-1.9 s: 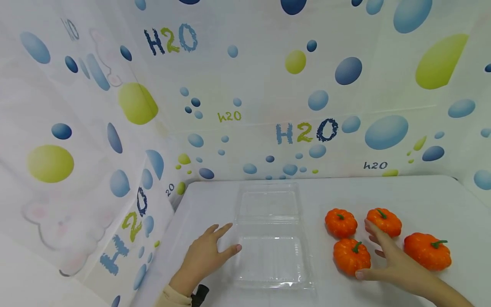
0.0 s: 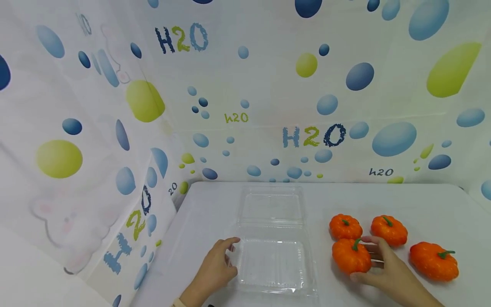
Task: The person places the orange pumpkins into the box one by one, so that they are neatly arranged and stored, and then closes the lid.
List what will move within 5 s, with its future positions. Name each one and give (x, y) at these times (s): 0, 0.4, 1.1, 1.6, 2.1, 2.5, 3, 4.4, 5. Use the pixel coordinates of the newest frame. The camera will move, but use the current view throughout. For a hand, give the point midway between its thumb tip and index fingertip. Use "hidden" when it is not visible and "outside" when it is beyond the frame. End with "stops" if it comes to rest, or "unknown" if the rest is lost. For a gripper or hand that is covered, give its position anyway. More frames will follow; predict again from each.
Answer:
small orange pumpkin: (351, 256) (328, 248) (279, 236) (260, 231) (255, 241) (254, 245) (252, 244) (257, 243) (257, 243)
right hand: (349, 254) (327, 246) (282, 230) (262, 225) (256, 237) (254, 240) (251, 238) (277, 237) (333, 211)

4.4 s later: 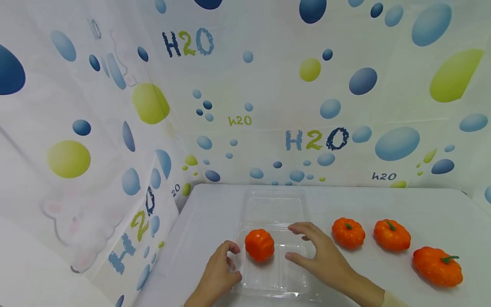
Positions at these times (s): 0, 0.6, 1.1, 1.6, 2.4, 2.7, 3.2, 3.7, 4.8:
small orange pumpkin: (348, 233) (348, 233) (348, 233) (348, 233) (348, 236) (347, 239) (340, 239) (324, 237) (300, 241)
right hand: (280, 240) (336, 214) (350, 200) (342, 219) (340, 238) (339, 239) (334, 238) (324, 234) (303, 234)

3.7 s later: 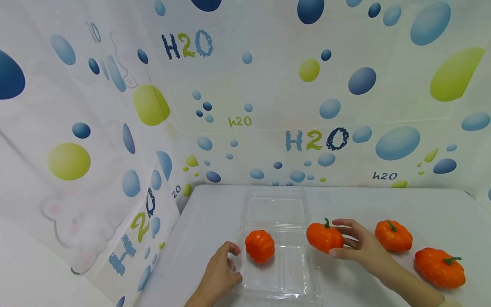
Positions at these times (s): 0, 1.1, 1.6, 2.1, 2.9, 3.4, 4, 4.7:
small orange pumpkin: (325, 238) (300, 241) (293, 248) stops
right hand: (325, 235) (304, 235) (295, 241) (289, 246) (288, 244) (290, 244) (301, 245) (360, 244)

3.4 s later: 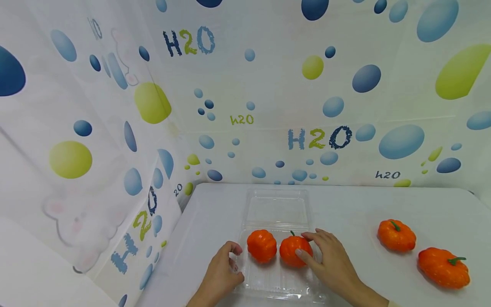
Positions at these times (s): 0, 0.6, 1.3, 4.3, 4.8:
small orange pumpkin: (443, 268) (443, 268) (443, 268) (439, 270) (419, 272)
right hand: (292, 243) (303, 244) (363, 244) (429, 270) (413, 267)

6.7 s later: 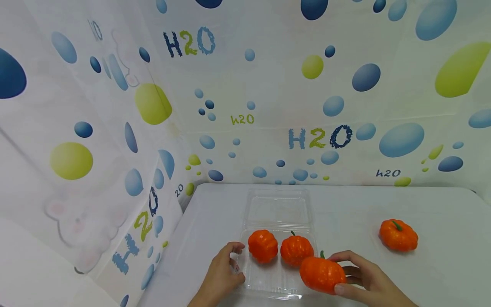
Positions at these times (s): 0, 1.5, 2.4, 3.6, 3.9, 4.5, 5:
small orange pumpkin: (323, 275) (273, 274) (265, 276) stops
right hand: (325, 267) (274, 268) (263, 274) (260, 274) (260, 274) (265, 273) (281, 276)

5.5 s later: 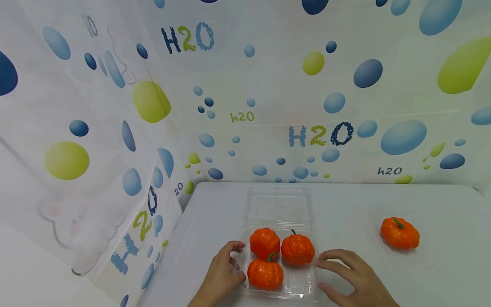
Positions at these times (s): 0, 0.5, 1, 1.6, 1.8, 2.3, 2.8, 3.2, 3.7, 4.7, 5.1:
small orange pumpkin: (400, 233) (400, 233) (400, 233) (400, 233) (400, 233) (400, 233) (399, 233) (397, 232) (381, 236) (350, 256) (340, 263)
right hand: (309, 276) (348, 257) (374, 231) (392, 221) (390, 225) (389, 232) (391, 232) (388, 230) (377, 235) (352, 250) (342, 253)

